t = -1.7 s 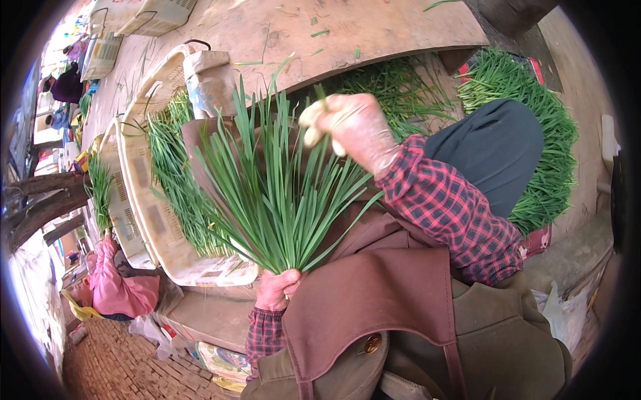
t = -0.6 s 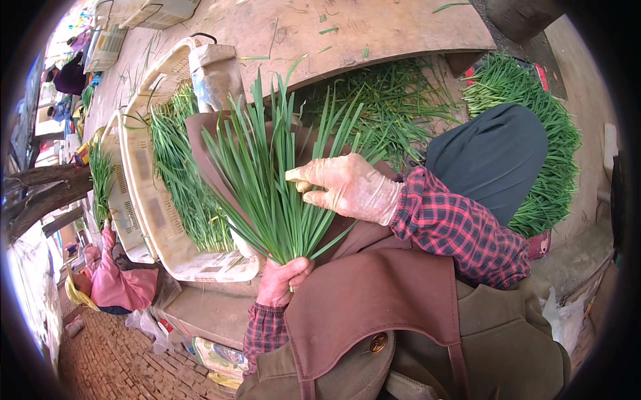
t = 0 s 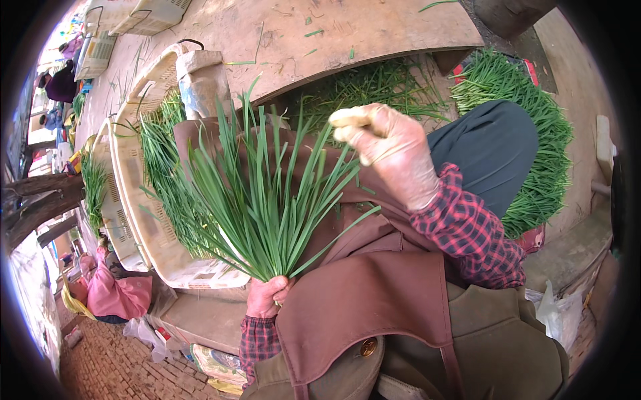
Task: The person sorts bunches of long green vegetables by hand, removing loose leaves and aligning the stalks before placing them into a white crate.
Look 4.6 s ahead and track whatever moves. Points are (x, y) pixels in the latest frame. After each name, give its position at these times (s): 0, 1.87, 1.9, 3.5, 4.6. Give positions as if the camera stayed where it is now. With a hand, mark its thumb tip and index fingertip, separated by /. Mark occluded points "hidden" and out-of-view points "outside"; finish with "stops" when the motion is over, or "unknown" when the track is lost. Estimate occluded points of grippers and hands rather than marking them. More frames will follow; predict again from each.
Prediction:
bunch of garlic chives: (268, 210) (282, 223) (282, 223) (266, 220) (132, 217)
left hand: (283, 280)/(284, 264) (292, 290)/(289, 279) (292, 290)/(289, 278) (281, 286)/(284, 274) (195, 245)/(196, 229)
right hand: (342, 136)/(341, 129) (319, 91)/(321, 108) (316, 90)/(319, 112) (368, 103)/(368, 116) (384, 99)/(374, 97)

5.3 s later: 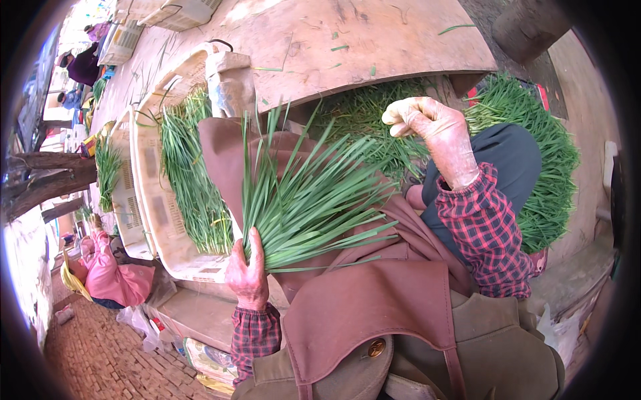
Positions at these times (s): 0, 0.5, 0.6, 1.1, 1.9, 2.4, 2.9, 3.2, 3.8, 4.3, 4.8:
bunch of garlic chives: (295, 205) (288, 215) (288, 205) (293, 215) (288, 206) (284, 207) (288, 210) (284, 215) (289, 213) (287, 218) (291, 213)
left hand: (250, 253)/(253, 231) (252, 254)/(259, 231) (252, 254)/(259, 232) (254, 256)/(261, 233) (242, 258)/(238, 238) (240, 257)/(239, 238) (240, 257)/(242, 239) (241, 257)/(243, 238) (242, 256)/(244, 238) (243, 257)/(247, 238) (245, 259)/(251, 237)
right hand: (402, 108)/(392, 109) (316, 203)/(304, 192) (318, 225)/(309, 215) (310, 166)/(315, 170) (380, 123)/(374, 126) (340, 227)/(353, 214) (361, 142)/(360, 136) (294, 167)/(292, 151) (314, 132)/(314, 141) (292, 179)/(295, 173) (294, 106)/(291, 105)

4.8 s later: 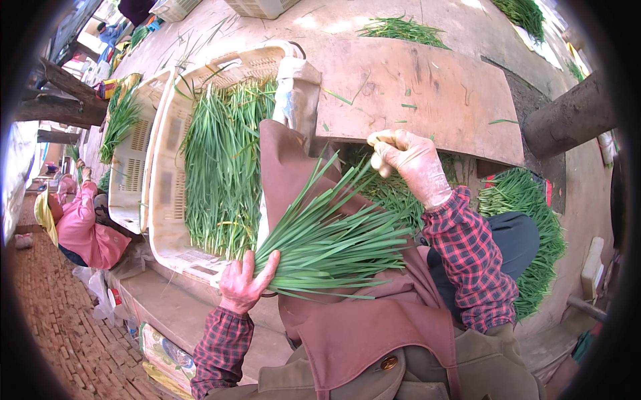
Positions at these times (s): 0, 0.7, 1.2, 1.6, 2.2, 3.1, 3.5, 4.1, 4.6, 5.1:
bunch of garlic chives: (322, 240) (244, 115) (547, 185) (544, 286) (510, 294) (522, 285) hidden hidden hidden hidden
left hand: (260, 271)/(277, 251) (257, 194)/(267, 191) (500, 226)/(516, 188) (523, 236)/(527, 185) (459, 206)/(454, 172) (429, 200)/(420, 168) (417, 193)/(407, 163) (416, 206)/(406, 173) (330, 253)/(335, 227) (217, 145)/(198, 139)
right hand: (377, 148)/(371, 145) (376, 184)/(362, 178) (526, 200)/(522, 192) (536, 282)/(533, 279) (495, 294)/(487, 302) (494, 276)/(508, 279) (507, 249)/(514, 239) (490, 247)/(497, 229) (509, 246)/(518, 236) (544, 174)/(542, 164)

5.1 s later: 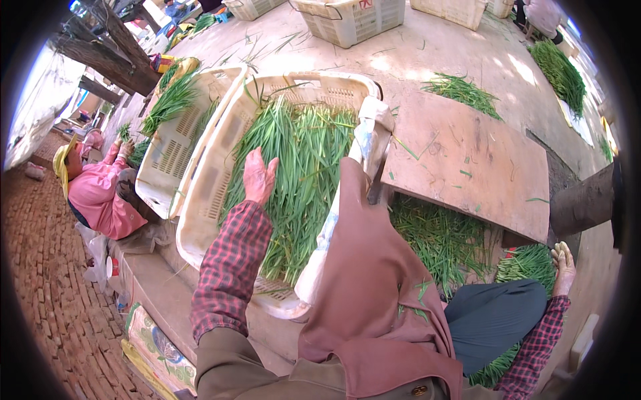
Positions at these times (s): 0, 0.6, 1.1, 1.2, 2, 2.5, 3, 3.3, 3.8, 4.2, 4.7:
large bunch of garlic chives: hidden (265, 126) (268, 120) (272, 118) (485, 125) (517, 175) (515, 179) (518, 189) (505, 172) (474, 159) (454, 143)
small bunch of garlic chives: hidden hidden hidden hidden hidden hidden hidden hidden (490, 204) (490, 202) (532, 175)
left hand: (275, 162)/(257, 149) (265, 148)/(247, 140) (264, 149)/(251, 141) (266, 151)/(252, 142) (395, 137)/(412, 124) (436, 156)/(471, 153) (468, 232)/(452, 230) (464, 219)/(462, 213) (445, 209)/(446, 208) (445, 214)/(440, 214) (443, 190)/(438, 196)
right hand: (561, 253)/(560, 243) (537, 254)/(534, 251) (533, 253)/(530, 252) (532, 254)/(529, 252) (519, 177)/(496, 163) (479, 232)/(470, 227) (473, 219)/(467, 216) (457, 231)/(453, 226) (479, 228)/(475, 230) (479, 230)/(471, 230) (553, 216)/(551, 213)

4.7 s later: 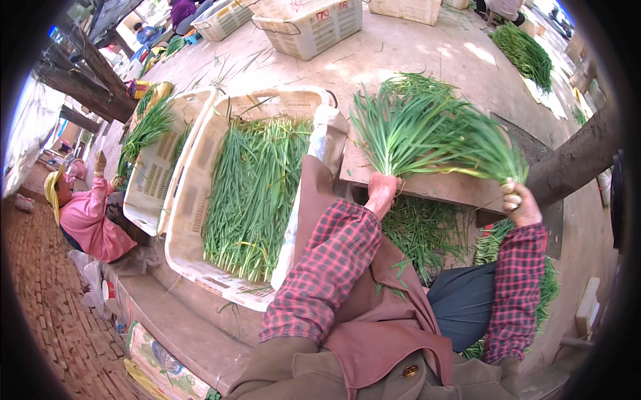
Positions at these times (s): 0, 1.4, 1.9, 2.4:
large bunch of garlic chives: (393, 132) (452, 149) stops
small bunch of garlic chives: (486, 148) (439, 179) (482, 177) (501, 97)
left hand: (400, 178)/(395, 184) (435, 224)/(432, 213) (449, 250)/(448, 206) (498, 159)/(489, 116)
right hand: (515, 182)/(513, 180) (408, 253)/(419, 243) (466, 217)/(458, 195) (475, 146)/(478, 128)

